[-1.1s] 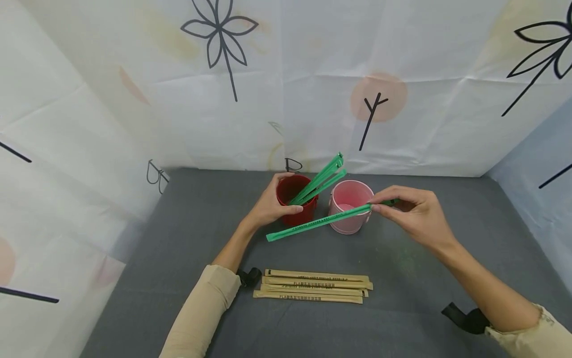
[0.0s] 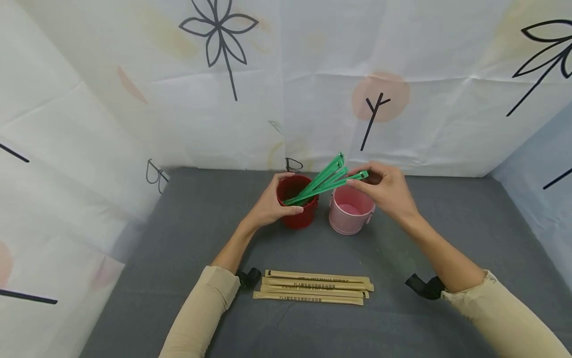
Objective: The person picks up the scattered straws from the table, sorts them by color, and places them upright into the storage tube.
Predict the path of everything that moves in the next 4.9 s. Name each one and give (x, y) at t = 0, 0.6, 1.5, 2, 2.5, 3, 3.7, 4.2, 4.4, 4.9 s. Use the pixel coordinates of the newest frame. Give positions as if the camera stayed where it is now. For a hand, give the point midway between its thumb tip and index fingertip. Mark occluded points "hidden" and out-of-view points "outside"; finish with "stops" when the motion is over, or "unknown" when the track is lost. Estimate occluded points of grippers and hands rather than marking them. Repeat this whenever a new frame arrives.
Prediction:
tan paper-wrapped straw: (318, 275) (318, 275) (318, 275) (318, 275) (319, 276) (319, 276) (323, 270) (330, 249) (328, 251) (324, 217)
left hand: (296, 191) (296, 192) (275, 212) (280, 249) (284, 273) (285, 276) (286, 269) (287, 251) (286, 244) (283, 217)
right hand: (349, 180) (334, 181) (357, 191) (355, 197) (361, 198) stops

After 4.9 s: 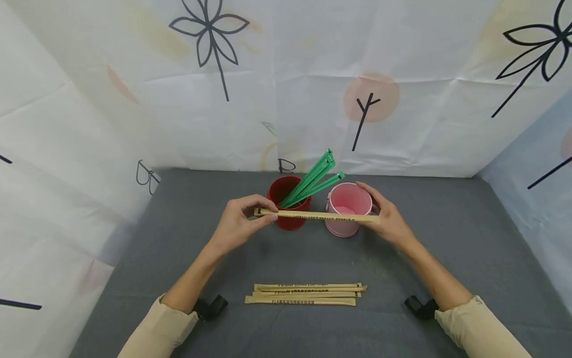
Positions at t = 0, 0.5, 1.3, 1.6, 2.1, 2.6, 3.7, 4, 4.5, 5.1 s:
tan paper-wrapped straw: (316, 216) (316, 204) (322, 198) (328, 199) (332, 195) stops
left hand: (275, 217) (280, 201) (296, 192) (309, 192) (322, 185) (318, 182) (282, 221) (277, 238) (276, 267) (276, 286)

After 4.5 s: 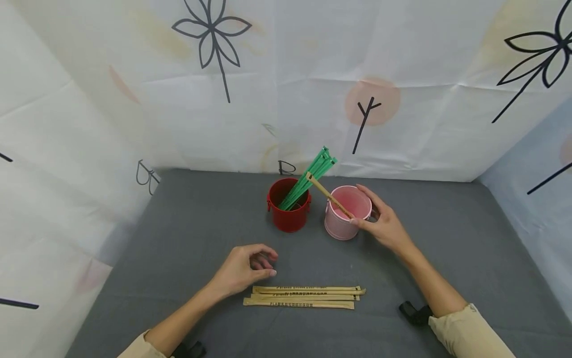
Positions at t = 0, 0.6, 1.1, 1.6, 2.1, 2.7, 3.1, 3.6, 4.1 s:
tan paper-wrapped straw: (307, 288) (306, 286) (306, 284) (305, 284) (306, 278) (302, 253) (301, 230) (303, 207) (312, 204)
left hand: (275, 269) (275, 288) (274, 287) (273, 290) (275, 276) (268, 244) (263, 225) (266, 205) (281, 197)

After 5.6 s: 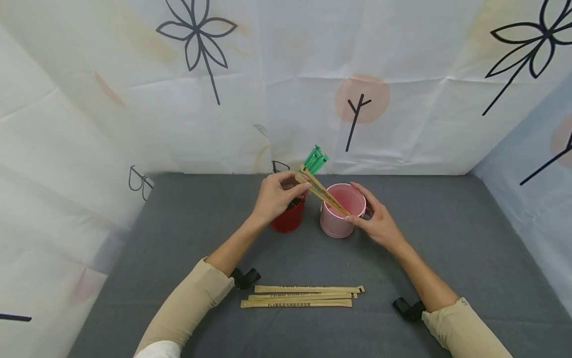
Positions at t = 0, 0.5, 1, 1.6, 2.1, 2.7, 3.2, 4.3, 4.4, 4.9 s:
tan paper-wrapped straw: (309, 289) (309, 289) (309, 289) (309, 289) (309, 289) (309, 289) (311, 283) (309, 229) (307, 219) (305, 197)
left hand: (308, 184) (299, 185) (287, 211) (283, 251) (280, 273) (276, 288) (277, 284) (266, 228) (265, 220) (267, 197)

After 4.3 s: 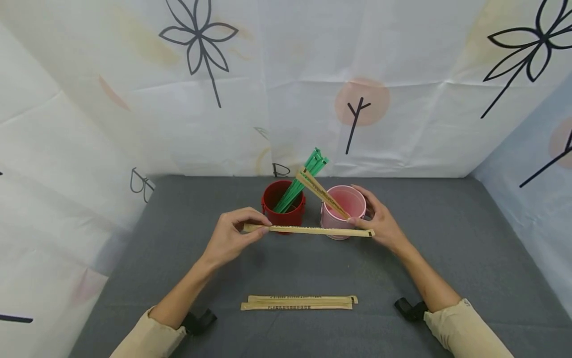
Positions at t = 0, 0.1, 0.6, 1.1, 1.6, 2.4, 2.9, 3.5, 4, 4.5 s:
tan paper-wrapped straw: (309, 231) (308, 221) (305, 199) (305, 197) (318, 196) (324, 195) stops
left hand: (267, 230) (266, 222) (268, 199) (274, 188) (293, 184) (310, 185) (301, 197) (286, 225) (282, 258) (277, 286)

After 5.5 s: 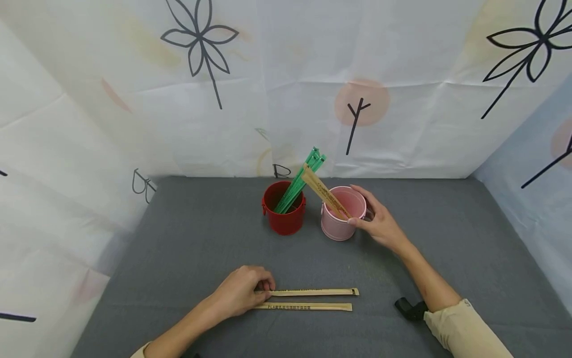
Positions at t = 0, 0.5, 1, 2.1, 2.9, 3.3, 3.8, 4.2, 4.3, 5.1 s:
tan paper-wrapped straw: (303, 292) (302, 275) (297, 254) (290, 201) (308, 195) (314, 197) (322, 197) stops
left hand: (270, 296) (270, 279) (263, 244) (260, 200) (280, 179) (293, 181) (308, 185) (308, 187) (303, 188) (284, 217)

